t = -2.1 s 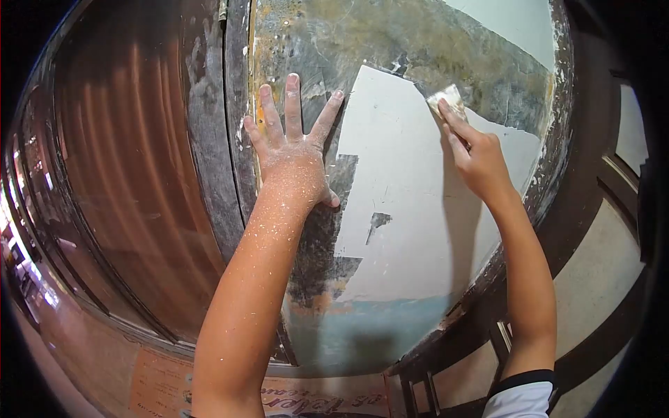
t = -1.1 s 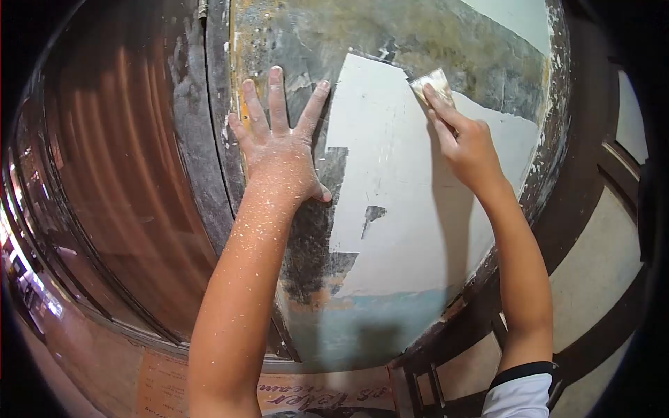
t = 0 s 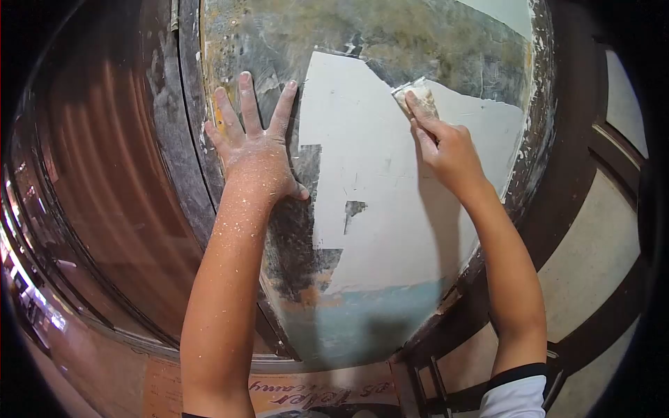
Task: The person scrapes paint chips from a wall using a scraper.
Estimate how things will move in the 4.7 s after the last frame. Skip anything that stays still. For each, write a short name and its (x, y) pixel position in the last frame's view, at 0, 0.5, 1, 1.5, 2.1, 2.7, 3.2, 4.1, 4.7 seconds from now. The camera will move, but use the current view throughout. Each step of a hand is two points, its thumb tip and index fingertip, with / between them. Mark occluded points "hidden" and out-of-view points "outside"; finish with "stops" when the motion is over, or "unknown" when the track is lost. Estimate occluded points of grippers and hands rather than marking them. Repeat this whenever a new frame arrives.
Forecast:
paint-stained metal scraper: (417, 101) (413, 96) (408, 90) (421, 107) (418, 101) (426, 106) (430, 100) (469, 94) (458, 82)
right hand: (416, 129)/(404, 95) (410, 123)/(397, 91) (408, 117)/(394, 87) (421, 135)/(408, 99) (416, 128)/(405, 96) (422, 129)/(417, 97) (427, 123)/(425, 97) (473, 115)/(457, 84) (466, 104)/(447, 83)

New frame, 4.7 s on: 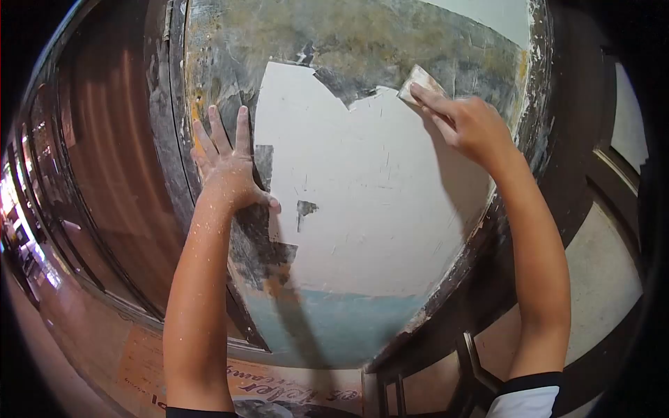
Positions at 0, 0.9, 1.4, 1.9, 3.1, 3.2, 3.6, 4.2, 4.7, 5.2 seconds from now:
paint-stained metal scraper: (423, 90) (415, 89) (440, 108) (433, 99) (431, 101) (426, 99) (419, 95) (385, 87) (467, 117) (454, 107)
right hand: (431, 113)/(412, 91) (424, 111)/(403, 91) (448, 132)/(429, 105) (441, 124)/(419, 98) (436, 122)/(415, 99) (431, 121)/(412, 97) (424, 119)/(403, 94) (400, 109)/(377, 90) (464, 136)/(458, 107) (454, 129)/(448, 100)

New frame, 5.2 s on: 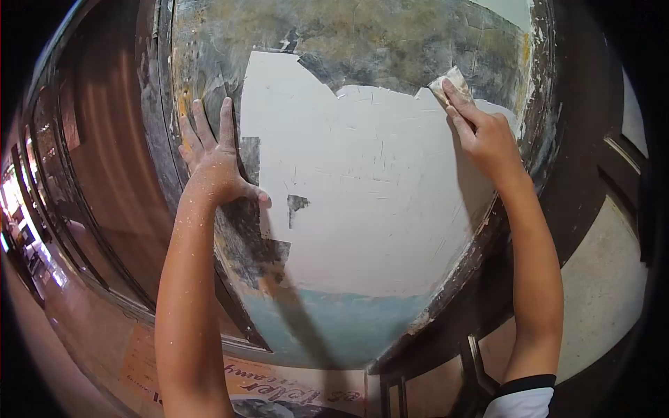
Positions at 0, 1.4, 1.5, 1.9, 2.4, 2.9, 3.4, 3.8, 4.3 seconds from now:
paint-stained metal scraper: (453, 91) (458, 100) (458, 100) (453, 101) (446, 97) (467, 118) (463, 109) (458, 103) (454, 105)
right hand: (453, 115)/(445, 84) (463, 124)/(446, 95) (463, 125)/(445, 95) (453, 124)/(441, 100) (448, 121)/(435, 92) (461, 138)/(457, 104) (458, 132)/(456, 102) (457, 127)/(451, 97) (457, 131)/(444, 103)

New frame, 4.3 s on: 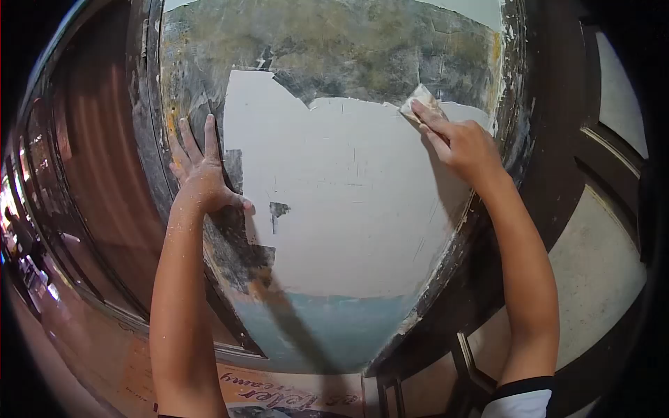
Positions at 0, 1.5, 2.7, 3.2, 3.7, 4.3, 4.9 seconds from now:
paint-stained metal scraper: (423, 109) (393, 100) (364, 92) (346, 95) (348, 112) (339, 126) (339, 130)
right hand: (427, 133)/(413, 108) (398, 125)/(382, 98) (374, 116)/(350, 96) (361, 116)/(331, 97) (349, 142)/(337, 111) (325, 143)/(332, 119) (323, 145)/(332, 124)

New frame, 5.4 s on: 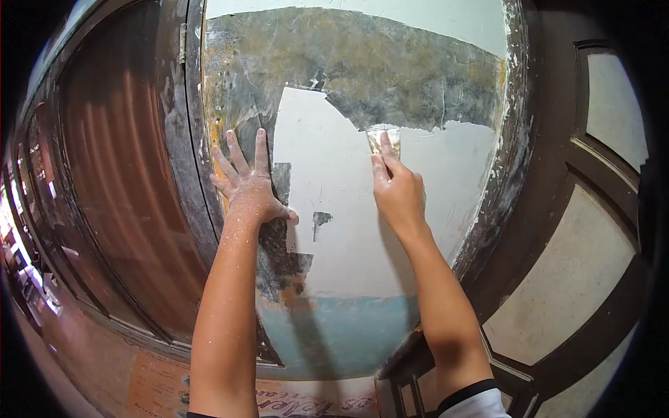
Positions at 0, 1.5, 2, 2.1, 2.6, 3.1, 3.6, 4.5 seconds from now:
paint-stained metal scraper: (385, 146) (418, 145) (472, 131) (472, 134) (474, 139) (478, 133) (469, 142) (395, 157)
left hand: (293, 223)/(254, 132) (295, 221)/(255, 132) (292, 221)/(253, 132) (290, 221)/(254, 131) (289, 222)/(252, 132) (319, 187)/(303, 83) (317, 187)/(298, 79) (404, 153)/(383, 147)
right hand: (374, 162)/(378, 149) (409, 159)/(409, 154) (466, 140)/(463, 137) (466, 141)/(463, 137) (466, 147)/(466, 143) (471, 141)/(469, 141) (463, 151)/(460, 152) (398, 178)/(389, 159)

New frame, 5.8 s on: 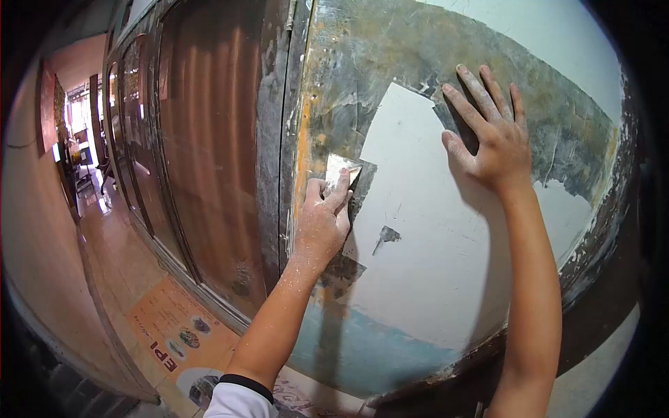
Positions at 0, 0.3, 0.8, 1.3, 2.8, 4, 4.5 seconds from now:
paint-stained metal scraper: (341, 175) (340, 171) (343, 161) (347, 150) (366, 100) (349, 157) (360, 128)
left hand: (343, 199)/(348, 170) (340, 197)/(347, 168) (346, 188)/(350, 159) (348, 177)/(352, 148) (365, 136)/(369, 102) (350, 190)/(353, 156) (362, 158)/(363, 127)

